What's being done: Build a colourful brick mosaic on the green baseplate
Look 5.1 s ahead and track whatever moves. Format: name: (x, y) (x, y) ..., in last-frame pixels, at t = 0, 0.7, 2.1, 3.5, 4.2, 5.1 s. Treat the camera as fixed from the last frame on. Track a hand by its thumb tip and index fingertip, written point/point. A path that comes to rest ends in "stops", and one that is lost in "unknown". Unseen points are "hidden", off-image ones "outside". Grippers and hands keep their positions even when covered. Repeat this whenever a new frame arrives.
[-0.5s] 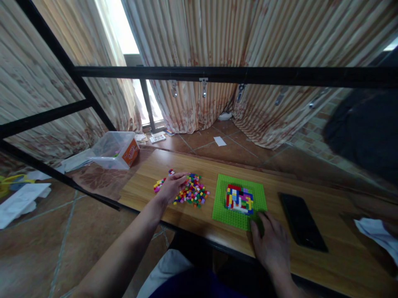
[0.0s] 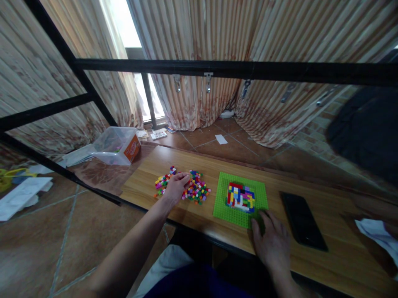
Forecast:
small toy brick: (188, 175) (191, 177) (229, 193) (230, 189) hidden hidden
left hand: (194, 176)/(191, 178) (191, 178)/(191, 179) (237, 197)/(229, 194) (229, 191)/(230, 194) (155, 200)/(157, 192) (173, 190)/(174, 186)

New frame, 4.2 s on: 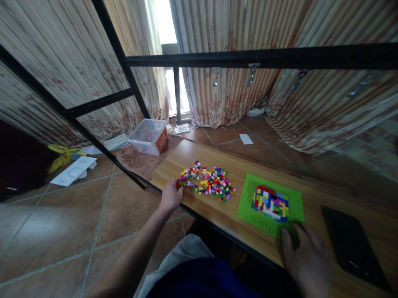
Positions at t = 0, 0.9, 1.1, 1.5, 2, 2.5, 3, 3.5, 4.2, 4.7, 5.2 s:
small toy brick: hidden hidden hidden hidden hidden hidden hidden hidden (203, 177) (226, 183) (251, 195)
left hand: (180, 189)/(182, 182) (197, 183)/(198, 179) (201, 184)/(202, 184) (205, 180)/(203, 183) (206, 174)/(205, 177) (205, 175)/(202, 179) (206, 177)/(203, 177) (205, 178)/(202, 178) (207, 178)/(205, 177) (228, 184)/(225, 185) (251, 197)/(254, 198)

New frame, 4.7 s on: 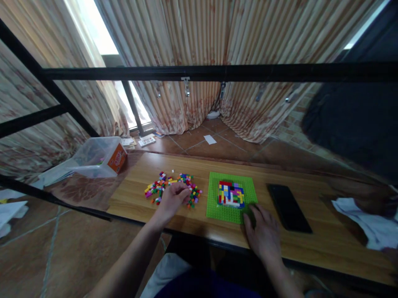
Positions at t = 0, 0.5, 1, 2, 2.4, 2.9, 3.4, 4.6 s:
small white brick: (173, 171) (173, 171) (173, 171) (173, 171) (173, 171) (173, 171) (172, 167) (226, 194)
small toy brick: (189, 190) (214, 194) (220, 198) (220, 193) (220, 193) hidden hidden hidden
left hand: (191, 190)/(189, 192) (215, 196)/(217, 196) (221, 199)/(220, 200) (221, 192)/(220, 200) (221, 194)/(221, 200) (173, 173)/(177, 169) (177, 175)/(181, 178) (227, 196)/(229, 197)

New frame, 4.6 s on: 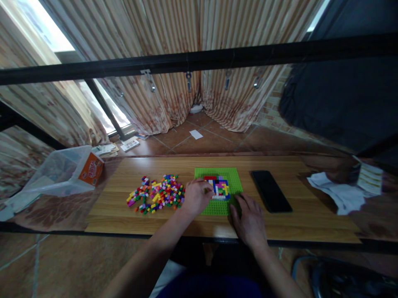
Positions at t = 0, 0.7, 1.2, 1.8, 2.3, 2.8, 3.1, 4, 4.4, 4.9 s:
small toy brick: hidden hidden hidden hidden hidden (181, 189) (205, 192) (211, 186) stops
left hand: (212, 192)/(214, 192) (211, 190)/(212, 193) (213, 196)/(214, 195) (182, 195)/(186, 190) (175, 192)/(180, 189) (181, 191)/(185, 191) (204, 193)/(209, 194) (211, 191)/(214, 194) (212, 190)/(215, 194) (210, 190)/(213, 191)

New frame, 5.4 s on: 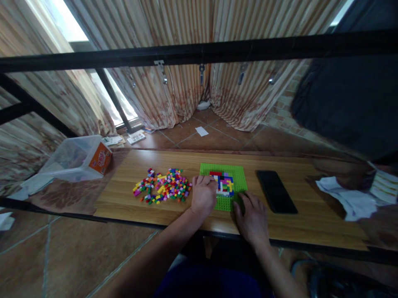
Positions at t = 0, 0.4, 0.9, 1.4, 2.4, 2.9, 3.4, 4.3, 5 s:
left hand: (215, 187)/(218, 189) (215, 186)/(215, 191) (215, 186)/(216, 189) (207, 182)/(211, 185) (212, 186)/(219, 178) (213, 186)/(220, 180) (212, 185)/(218, 178) (209, 183)/(214, 177) (210, 181)/(214, 178)

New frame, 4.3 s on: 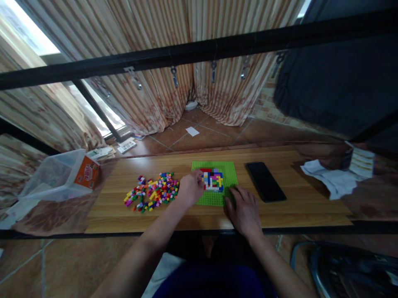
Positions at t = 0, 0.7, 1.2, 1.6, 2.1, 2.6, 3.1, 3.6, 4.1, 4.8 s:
left hand: (200, 183)/(204, 176) (201, 181)/(205, 177) (168, 189)/(170, 182) (124, 206)/(125, 197) (134, 202)/(136, 193) (142, 204)/(138, 195) (141, 216)/(133, 205) (146, 206)/(143, 195) (143, 205)/(144, 196) (137, 195)/(136, 195)

